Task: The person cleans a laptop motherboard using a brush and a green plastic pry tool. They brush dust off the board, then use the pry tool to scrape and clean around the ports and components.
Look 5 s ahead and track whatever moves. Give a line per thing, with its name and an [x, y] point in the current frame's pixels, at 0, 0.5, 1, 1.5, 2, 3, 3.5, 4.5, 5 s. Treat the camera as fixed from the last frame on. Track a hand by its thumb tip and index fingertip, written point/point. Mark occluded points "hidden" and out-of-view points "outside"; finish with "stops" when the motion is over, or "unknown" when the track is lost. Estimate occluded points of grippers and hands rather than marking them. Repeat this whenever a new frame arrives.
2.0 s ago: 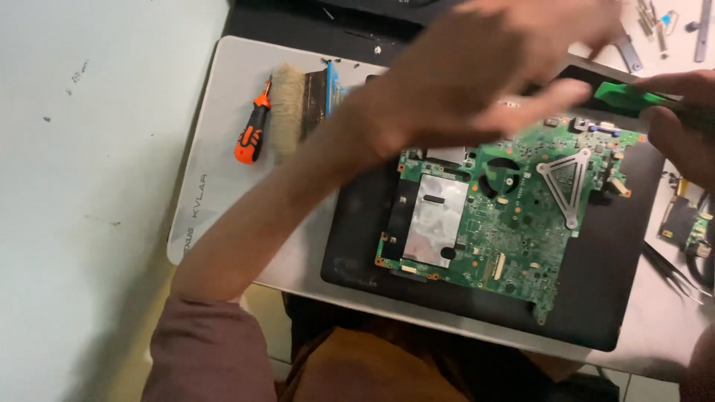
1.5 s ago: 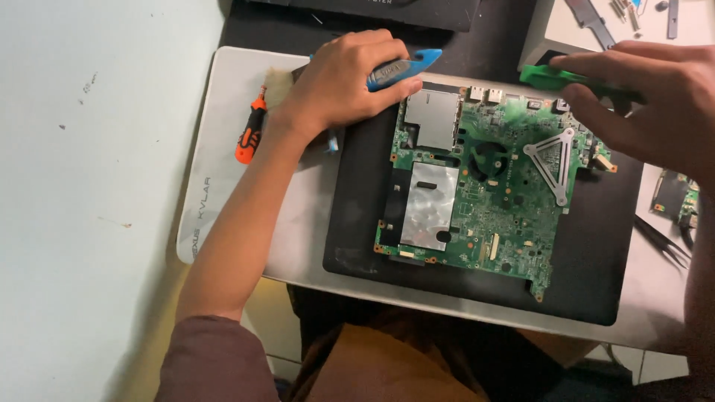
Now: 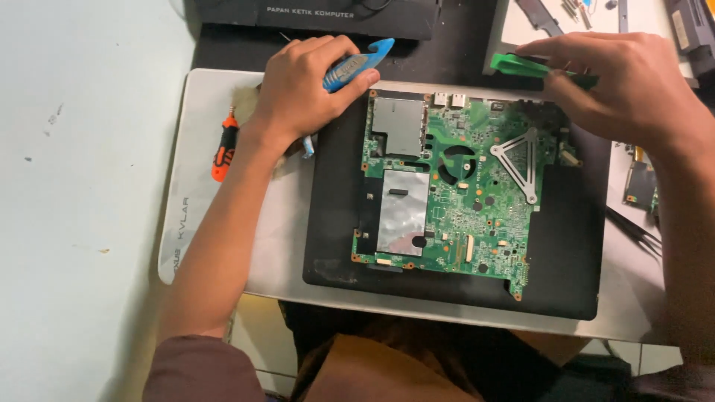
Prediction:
green plastic pry tool: [545, 71] [531, 48] [551, 84] [545, 99] [555, 79] [550, 95] [551, 85] [579, 76] [573, 82]
left hand: [374, 72]/[350, 67] [417, 108]/[408, 70] [439, 165]/[450, 105] stops
right hand: [555, 72]/[520, 54] [524, 74]/[529, 30] [514, 109]/[529, 85] [516, 129]/[502, 110] [505, 90]/[527, 79] [497, 108]/[522, 106] [495, 94]/[524, 96] [526, 90]/[542, 90] [524, 95]/[542, 93]

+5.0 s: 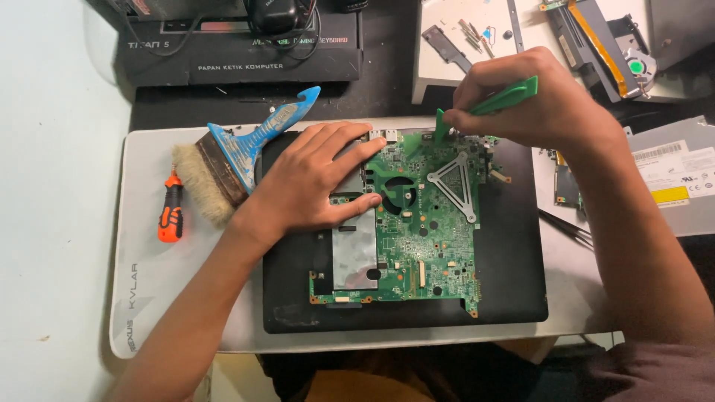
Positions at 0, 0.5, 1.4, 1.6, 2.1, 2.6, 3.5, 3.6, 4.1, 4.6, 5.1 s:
green plastic pry tool: [487, 106] [487, 107] [577, 52] [586, 50] [578, 106] [577, 122] [523, 87] [505, 93] [387, 131] [353, 130] [371, 135]
green laptop motherboard: [397, 219] [397, 219] [397, 219] [397, 219] [397, 219] [397, 219] [397, 219] [397, 219] [397, 219] [403, 218] [423, 231]
left hand: [381, 198]/[383, 143] [381, 197]/[382, 142] [380, 198]/[390, 150] [378, 195]/[392, 143] [335, 132]/[331, 132] [305, 121]/[302, 124] [311, 129]/[308, 136] [307, 127]/[300, 134] [307, 147]/[285, 136] [335, 188]/[299, 102] [349, 195]/[329, 129]
right hand: [449, 122]/[463, 119] [452, 122]/[467, 117] [495, 48]/[519, 56] [515, 50]/[526, 60] [541, 76]/[559, 87] [548, 84]/[541, 73] [513, 98]/[526, 104] [499, 103]/[506, 97] [396, 135]/[381, 121] [349, 130]/[351, 130] [364, 136]/[369, 135]

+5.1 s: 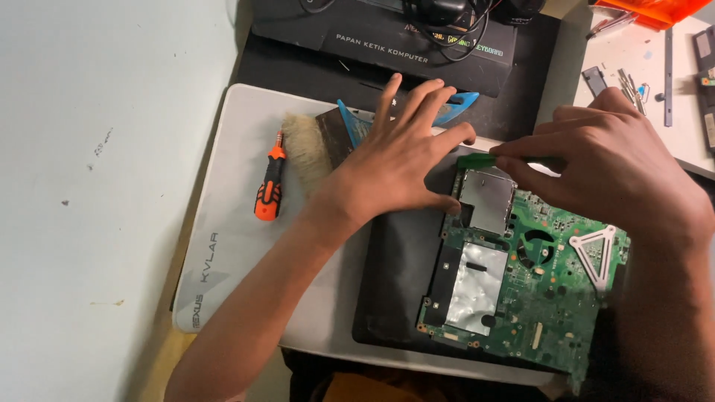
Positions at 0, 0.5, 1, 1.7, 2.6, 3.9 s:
green plastic pry tool: [512, 161] [519, 168] [509, 168] [535, 174] [544, 176] [589, 194]
left hand: [459, 214]/[464, 142] [458, 214]/[463, 146] [459, 212]/[463, 149] [467, 206]/[484, 163] [464, 207]/[471, 176] [516, 254]/[519, 176]
right hand: [506, 161]/[506, 160] [511, 167]/[513, 168] [508, 165]/[510, 170] [536, 178]/[531, 168] [552, 176]/[539, 176] [616, 193]/[623, 231]

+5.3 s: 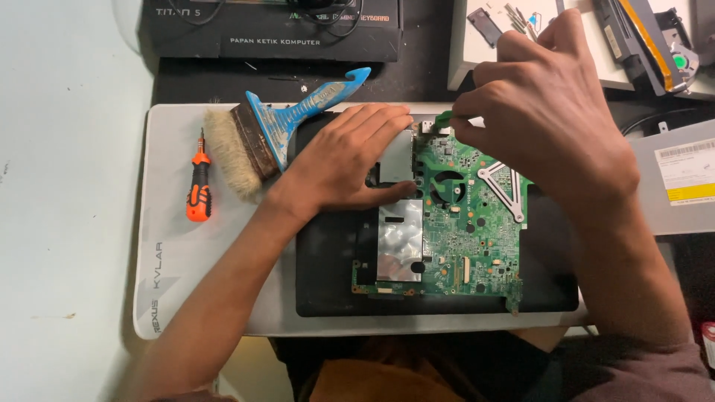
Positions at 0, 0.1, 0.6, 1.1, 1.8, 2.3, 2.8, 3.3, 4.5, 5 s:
green plastic pry tool: [460, 117] [462, 115] [465, 111] [471, 106] [471, 116] [511, 114] [505, 120] stops
left hand: [418, 191]/[412, 120] [418, 192]/[412, 122] [418, 189]/[413, 122] [418, 189]/[411, 119] [417, 188]/[411, 118] [415, 187]/[414, 116] [412, 184]/[427, 115] stops
right hand: [455, 103]/[470, 125] [451, 110]/[465, 119] [455, 104]/[466, 115] [455, 108]/[468, 107] [462, 117]/[473, 122] [493, 127]/[499, 120] [483, 125]/[481, 115] stops

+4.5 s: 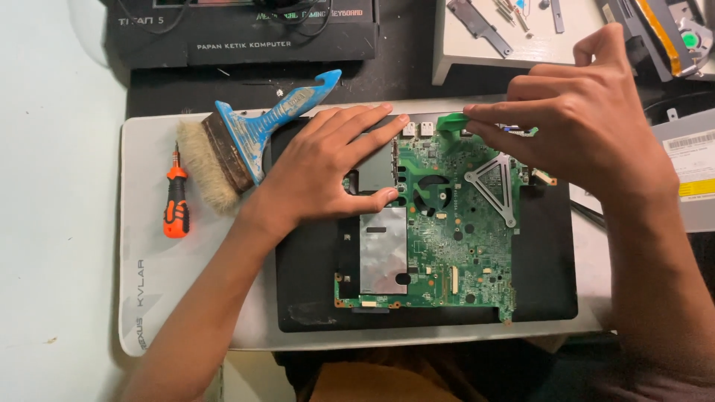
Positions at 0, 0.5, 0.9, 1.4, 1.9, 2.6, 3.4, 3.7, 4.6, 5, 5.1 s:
green plastic pry tool: [489, 119] [489, 120] [484, 121] [453, 123] [496, 74] [454, 123] [492, 62] [531, 57] [472, 90] stops
green laptop motherboard: [428, 218] [428, 218] [428, 218] [428, 218] [428, 218] [429, 214] [431, 211] [429, 221] [420, 231] stops
left hand: [394, 190]/[405, 119] [395, 190]/[406, 120] [393, 191]/[406, 121] [391, 190]/[401, 119] [400, 181]/[406, 112] [415, 148]/[420, 118] [413, 142]/[415, 116] [418, 151]/[428, 119] [424, 162]/[423, 142] stops
right hand: [467, 124]/[467, 117] [468, 125]/[466, 116] [458, 125]/[459, 117] [468, 127]/[454, 118] [501, 72]/[500, 62] [485, 130]/[453, 116] [493, 72]/[493, 64] [516, 70]/[525, 45] [456, 115]/[474, 87] stops

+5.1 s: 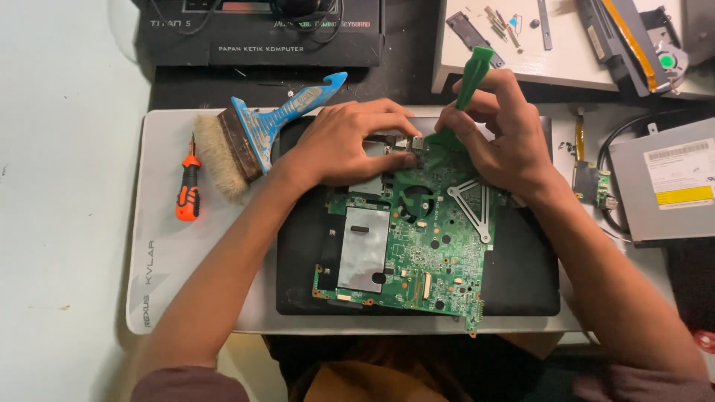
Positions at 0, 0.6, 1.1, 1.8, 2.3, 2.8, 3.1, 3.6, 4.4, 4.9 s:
green plastic pry tool: [465, 93] [467, 109] [464, 117] [467, 118] [458, 120] [464, 120] [462, 122] [463, 120] [468, 120] [462, 122]
right hand: [447, 116]/[464, 95] [447, 119]/[461, 95] [444, 123]/[459, 110] [444, 126]/[458, 111] [442, 127]/[454, 113] stops

